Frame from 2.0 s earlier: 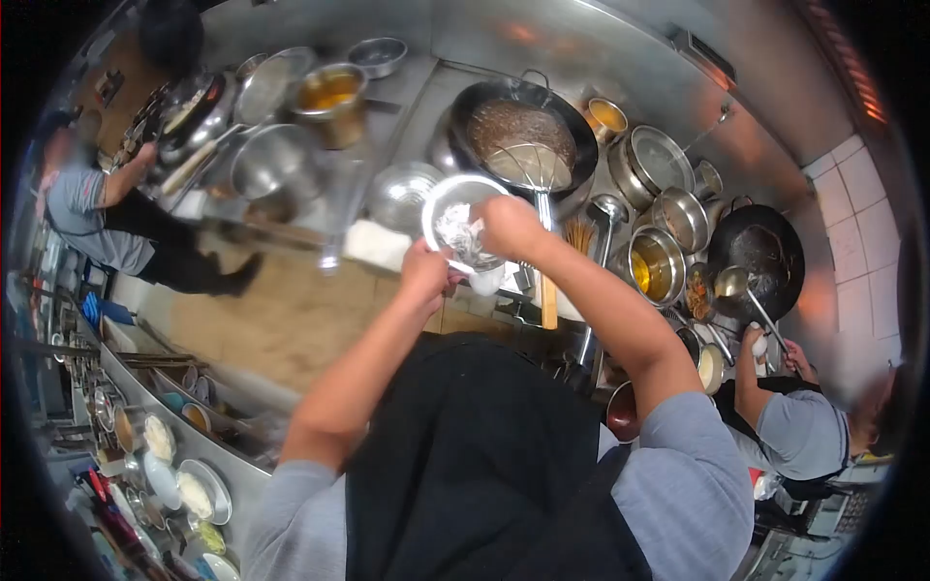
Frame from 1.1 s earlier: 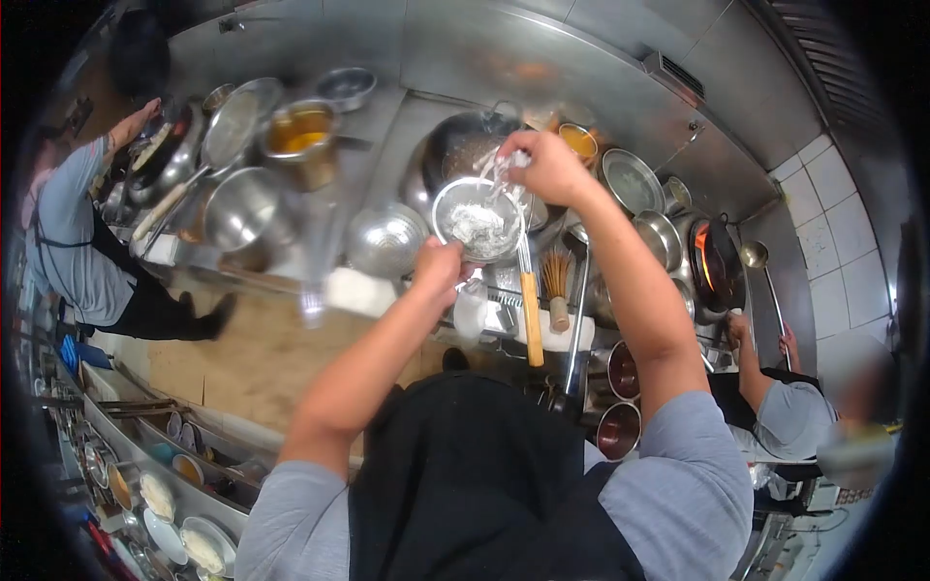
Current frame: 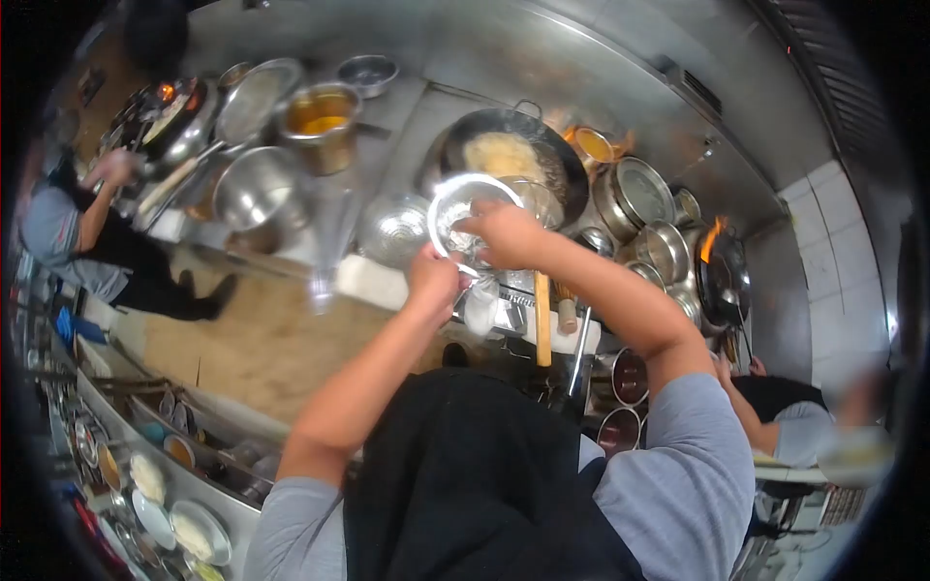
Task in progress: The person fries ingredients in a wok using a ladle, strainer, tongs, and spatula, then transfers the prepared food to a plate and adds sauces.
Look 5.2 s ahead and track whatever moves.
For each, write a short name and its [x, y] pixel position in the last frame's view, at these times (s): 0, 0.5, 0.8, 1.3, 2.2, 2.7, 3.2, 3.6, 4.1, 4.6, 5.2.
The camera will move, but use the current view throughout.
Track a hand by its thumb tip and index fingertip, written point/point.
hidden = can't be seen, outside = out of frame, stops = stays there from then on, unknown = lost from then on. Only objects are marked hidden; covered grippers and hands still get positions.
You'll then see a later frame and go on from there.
small steel mixing bowl: [468, 215] [512, 227] [524, 220] [531, 197] [501, 217] [524, 234] [511, 223] [511, 212] [515, 207] [509, 201] [460, 234]
bunch of flour-coated food strips: [465, 232] [514, 223] [531, 208] [551, 174] [500, 221] [532, 224] [506, 221] [508, 210] [508, 209] [536, 158] [494, 144]
left hand: [458, 258]/[457, 248] [495, 254]/[492, 243] [506, 242]/[505, 234] [515, 220]/[514, 214] [485, 249]/[483, 237] [507, 257]/[507, 247] [505, 249]/[505, 240] [504, 239]/[504, 229] [504, 238]/[503, 228] [493, 228]/[490, 219] [450, 260]/[448, 252]
right hand: [487, 245]/[464, 224] [529, 220]/[519, 196] [540, 208]/[537, 186] [562, 157]/[564, 149] [543, 196]/[529, 171] [547, 231]/[532, 205] [521, 236]/[507, 207] [524, 225]/[509, 200] [525, 221]/[515, 198] [541, 151]/[537, 141] [508, 129]/[500, 119]

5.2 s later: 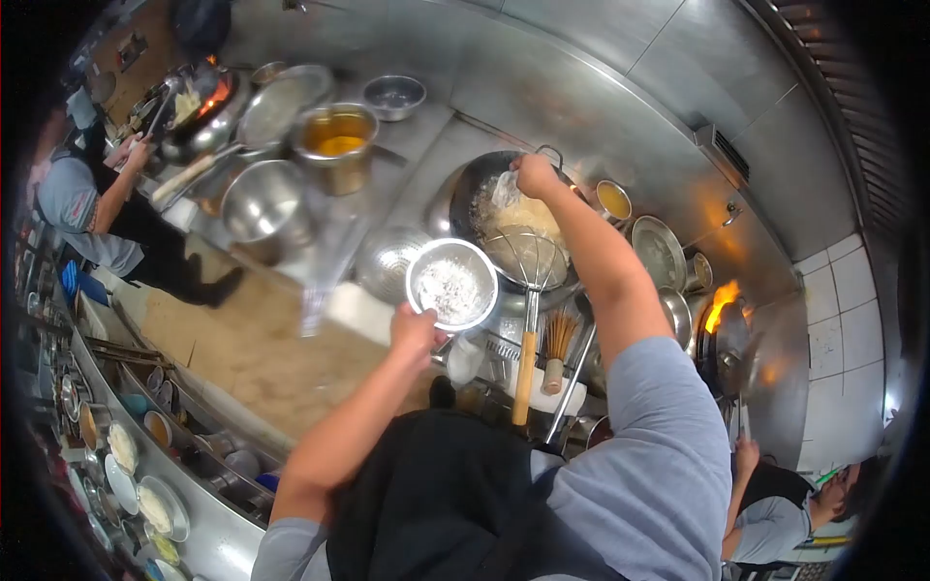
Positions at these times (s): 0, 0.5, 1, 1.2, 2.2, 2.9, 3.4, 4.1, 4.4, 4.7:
small steel mixing bowl: [450, 285] [456, 264] [496, 274] [497, 281] [502, 260] [544, 276] [545, 271] [484, 290] [432, 327] [294, 391]
bunch of flour-coated food strips: [506, 190] [464, 267] [490, 270] [532, 217] [520, 226] [547, 245] [537, 245] [525, 203] stops
left hand: [436, 310]/[437, 301] [447, 303]/[447, 289] [477, 306]/[477, 293] [476, 304]/[477, 292] [479, 290]/[477, 274] [516, 301]/[516, 286] [514, 298]/[515, 283] [459, 318]/[458, 303] [413, 356]/[411, 349] [299, 418]/[299, 413]
right hand: [522, 176]/[515, 165] [476, 284]/[455, 256] [493, 292]/[488, 268] [536, 238]/[533, 219] [551, 219]/[537, 196] [577, 244]/[573, 237] [561, 265]/[555, 250] [587, 204]/[587, 192] [493, 316]/[487, 297] [498, 364]/[473, 350]

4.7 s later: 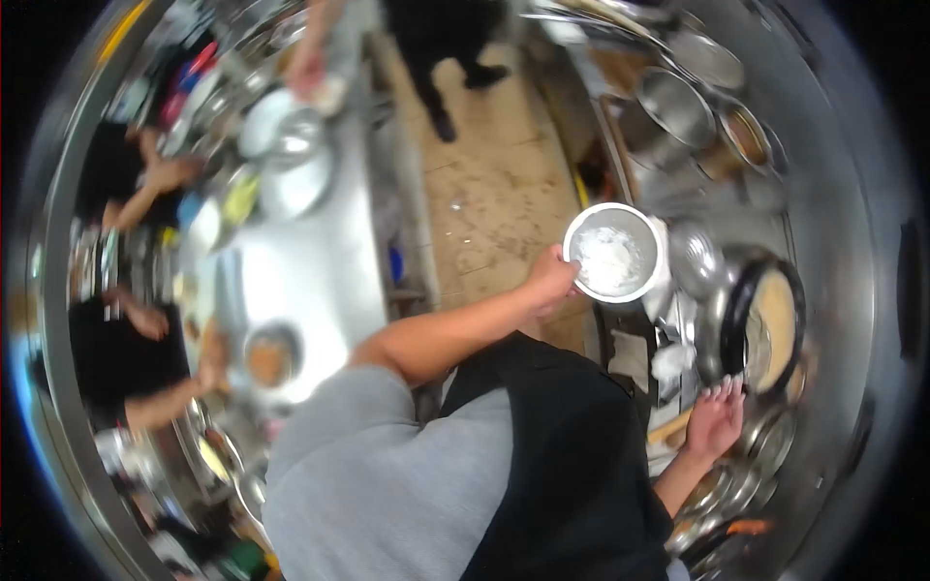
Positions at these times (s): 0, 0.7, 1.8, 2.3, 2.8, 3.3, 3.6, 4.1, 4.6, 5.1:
small steel mixing bowl: [612, 253] [333, 331] hidden hidden hidden hidden hidden hidden hidden hidden
long steel ladle: [679, 450] [679, 450] [679, 450] [683, 453] [762, 449] [763, 472] [771, 471] [767, 474] [756, 485] [756, 503]
left hand: [578, 270]/[581, 266] [360, 367]/[354, 353] [638, 469]/[635, 468] [636, 474]/[631, 465] [733, 457]/[742, 449] [759, 479]/[756, 481] [776, 469]/[766, 475] [770, 467]/[759, 470] [753, 470]/[743, 464] [736, 486]/[732, 480]
right hand: [740, 399]/[738, 375] [460, 359]/[443, 348] [642, 515]/[648, 502] [629, 550]/[636, 539] [678, 522]/[685, 513] [684, 534]/[691, 525] [710, 516]/[714, 509] [712, 427]/[712, 432] stops

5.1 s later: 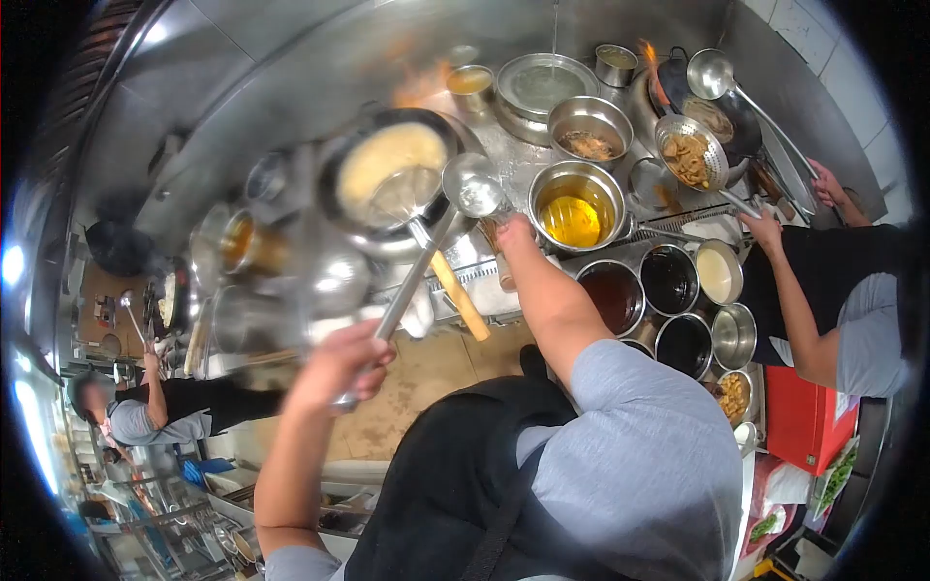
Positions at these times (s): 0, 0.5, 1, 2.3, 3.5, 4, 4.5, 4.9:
wire skimmer with wooden handle: [411, 215] [411, 215] [411, 215] [369, 225] [315, 209] [422, 132] [378, 185] [357, 152]
long steel ladle: [421, 264] [446, 242] [503, 225] [443, 279] stops
bunch of flour-coated food strips: [388, 160] [388, 160] [388, 160] [388, 160] [388, 160] [388, 160] [351, 197] [335, 223]
batch of golden fried chunks: hidden hidden hidden hidden [323, 252] [332, 295] stops
left hand: [381, 342]/[391, 335] [417, 350]/[417, 317] [514, 295]/[497, 262] [349, 323]/[366, 322] [349, 304]/[353, 307] [346, 332]/[354, 331] [404, 471]/[397, 465] [398, 478]/[391, 472]
right hand: [513, 213]/[514, 213] [503, 209]/[505, 205] [537, 265]/[535, 265] [424, 322]/[411, 272] [401, 338]/[381, 285] [432, 223]/[433, 205] [396, 250]/[396, 245] [385, 251]/[381, 226]

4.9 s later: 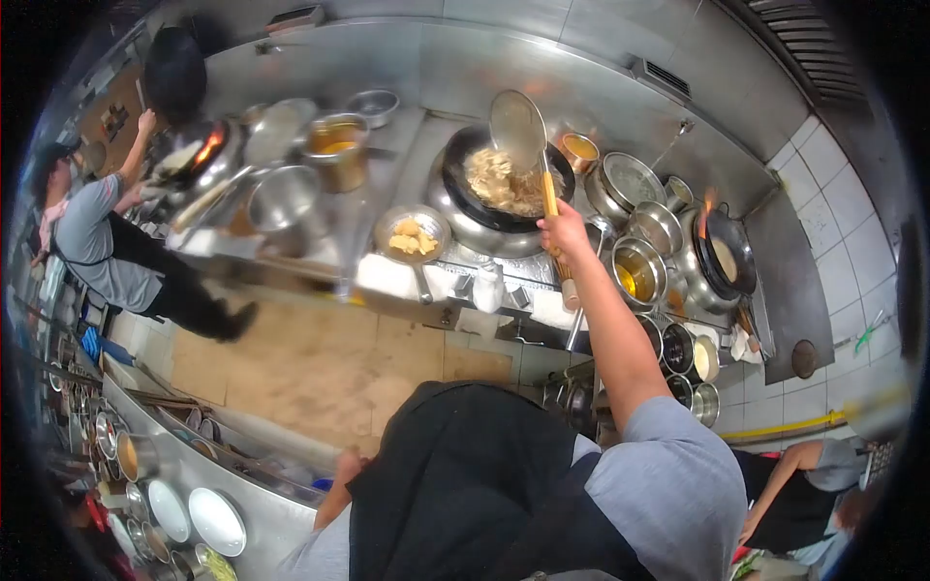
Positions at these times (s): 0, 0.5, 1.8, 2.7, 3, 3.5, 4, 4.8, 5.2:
wire skimmer with wooden handle: [526, 142] [513, 150] [500, 158] [558, 147] [521, 132] [507, 159] [569, 162] [532, 150] [574, 152]
left hand: [372, 452]/[362, 443] [352, 441]/[355, 442] [379, 461]/[373, 454] [380, 450]/[377, 442] [381, 457]/[379, 451] [411, 283]/[419, 293] [418, 279]/[422, 281] [408, 282]/[415, 287] [411, 285]/[415, 287]
right hand: [542, 222]/[543, 203] [530, 229]/[537, 198] [538, 234]/[544, 206] [558, 229]/[569, 204] [541, 221]/[551, 194] [533, 239]/[543, 212] [574, 230]/[582, 208] [556, 238]/[561, 213] [582, 220]/[585, 201]

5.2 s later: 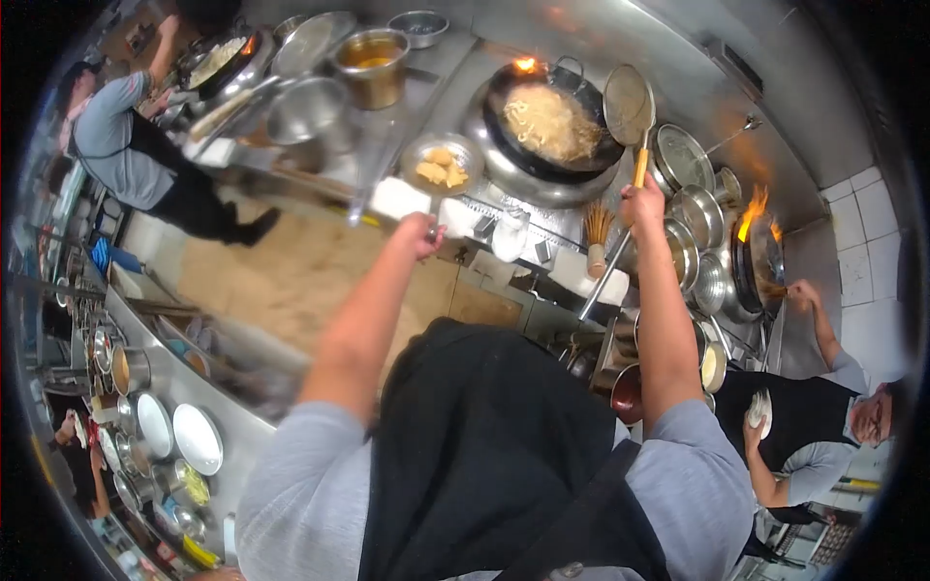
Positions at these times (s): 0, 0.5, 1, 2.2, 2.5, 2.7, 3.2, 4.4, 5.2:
wire skimmer with wooden handle: [632, 113] [560, 115] [595, 93] [583, 99] [636, 108] [682, 128] [639, 103] [581, 66] [631, 104]
left hand: [429, 217]/[433, 220] [408, 236]/[417, 244] [413, 227]/[420, 234] [406, 238]/[414, 247] [405, 241]/[410, 250] [400, 242]/[407, 251] [410, 232]/[418, 240] [387, 253]/[397, 259] [386, 261]/[397, 267]
right hand: [626, 188]/[634, 168] [591, 190]/[584, 173] [599, 212]/[616, 182] [594, 190]/[602, 169] [632, 192]/[639, 176] [658, 199]/[669, 185] [635, 215]/[652, 190] [598, 162]/[608, 132] [636, 189]/[649, 164]

